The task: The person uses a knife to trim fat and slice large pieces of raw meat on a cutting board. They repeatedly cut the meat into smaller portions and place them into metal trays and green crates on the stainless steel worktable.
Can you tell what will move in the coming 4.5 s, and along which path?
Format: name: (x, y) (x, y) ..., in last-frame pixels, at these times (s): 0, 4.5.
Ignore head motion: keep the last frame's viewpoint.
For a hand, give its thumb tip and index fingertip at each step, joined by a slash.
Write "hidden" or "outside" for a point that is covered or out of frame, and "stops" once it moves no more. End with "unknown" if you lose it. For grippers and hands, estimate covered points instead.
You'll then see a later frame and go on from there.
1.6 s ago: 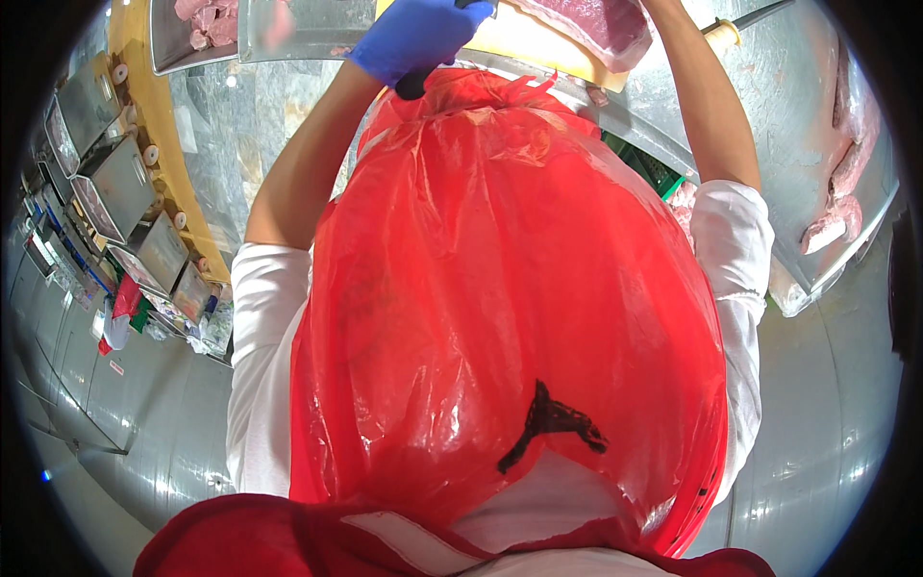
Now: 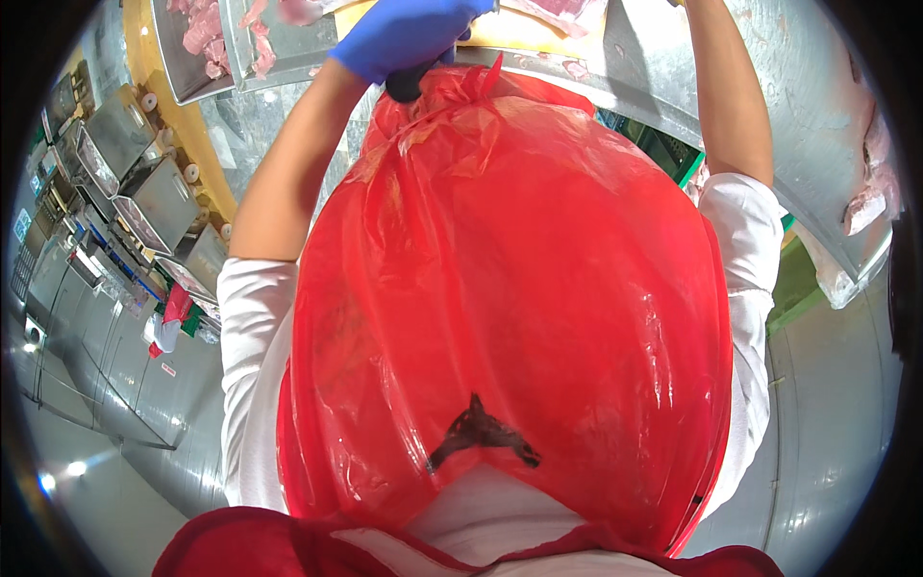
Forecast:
long black-handled knife: (433, 43) outside
large raw pork loin: (560, 10) outside
left hand: (481, 2)/outside outside
right hand: outside (721, 224)/(728, 218)

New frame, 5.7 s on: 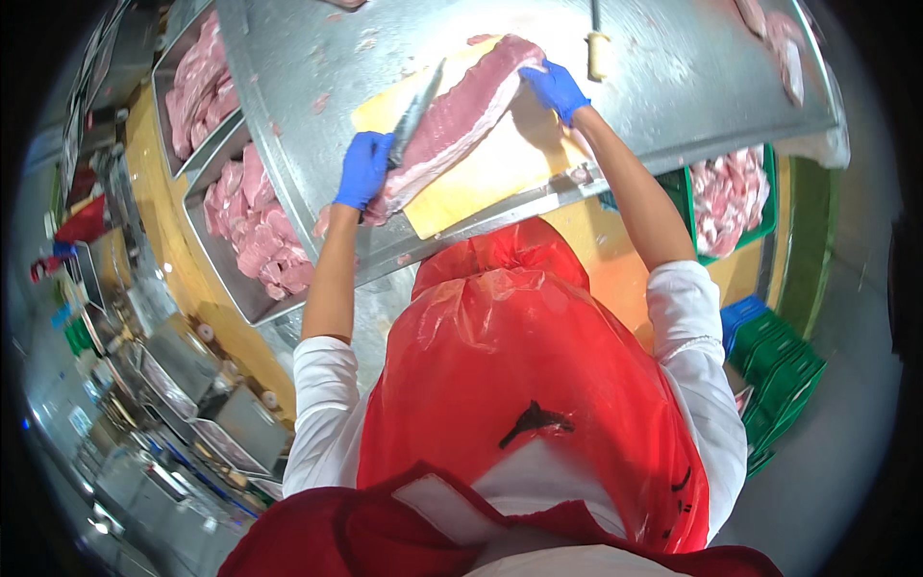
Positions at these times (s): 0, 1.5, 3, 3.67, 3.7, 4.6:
long black-handled knife: (412, 118) (434, 45) (407, 101) (412, 132) (411, 133) hidden
large raw pork loin: (454, 123) (387, 131) (402, 151) (400, 169) (401, 167) (404, 202)
long strip of fatty meat: hidden hidden (489, 77) (497, 118) (512, 117) (537, 174)
left hand: (393, 141)/(384, 145) (399, 60)/(446, 35) (365, 120)/(410, 92) (371, 137)/(432, 115) (372, 137)/(435, 116) (402, 140)/(433, 126)
right hand: (520, 70)/(525, 82) (449, 51)/(452, 63) (491, 77)/(493, 82) (525, 115)/(523, 112) (527, 115)/(525, 111) (568, 186)/(566, 174)

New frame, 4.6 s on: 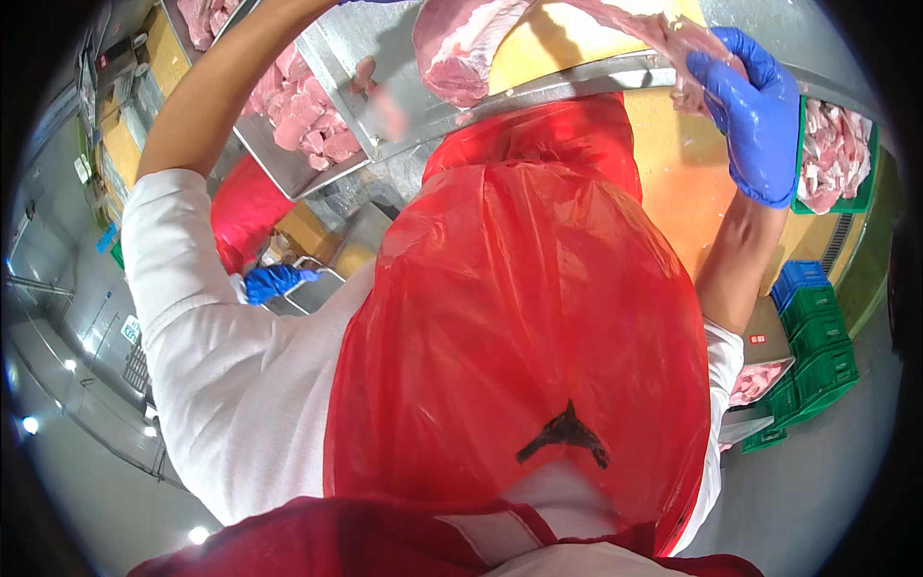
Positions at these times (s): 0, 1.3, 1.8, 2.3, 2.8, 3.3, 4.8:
long black-handled knife: hidden (453, 30) (409, 44) (385, 50) (403, 61) (461, 58) (489, 92)
long strip of fatty meat: (656, 33) (691, 66) (704, 67) (684, 118) (690, 145) (699, 181) (681, 329)
left hand: outside (403, 40)/(470, 17) (367, 61)/(421, 24) (347, 56)/(407, 31) (359, 71)/(412, 46) (448, 58)/(493, 46) (452, 96)/(458, 86)
right hand: (700, 60)/(695, 44) (779, 111)/(769, 80) (807, 134)/(800, 96) (786, 208)/(784, 161) (775, 226)/(773, 192) (779, 289)/(783, 251) (785, 387)/(767, 354)

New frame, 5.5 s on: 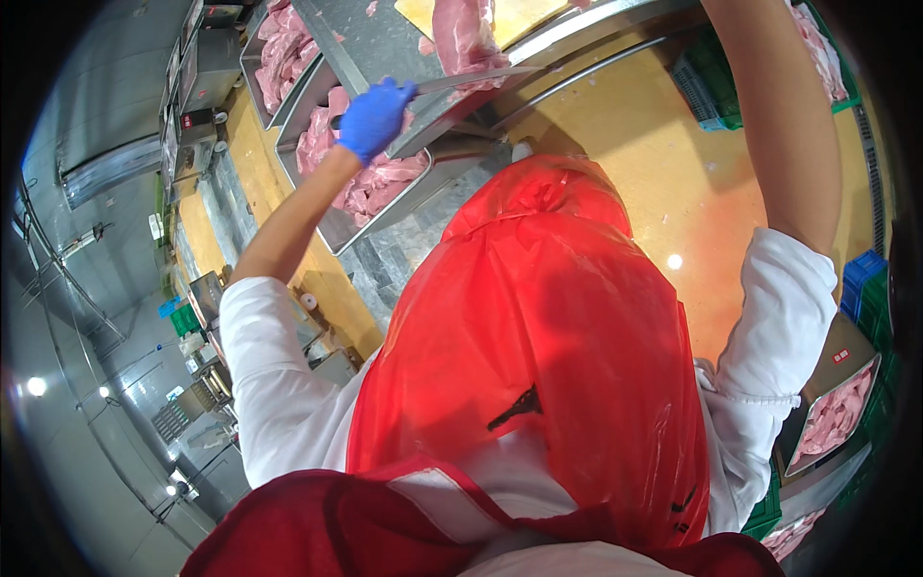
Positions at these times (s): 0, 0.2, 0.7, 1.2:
long black-handled knife: (444, 84) (486, 63) (255, 156) (387, 107)
left hand: (402, 102)/(408, 92) (455, 79)/(458, 72) (261, 153)/(258, 147) (403, 134)/(400, 140)

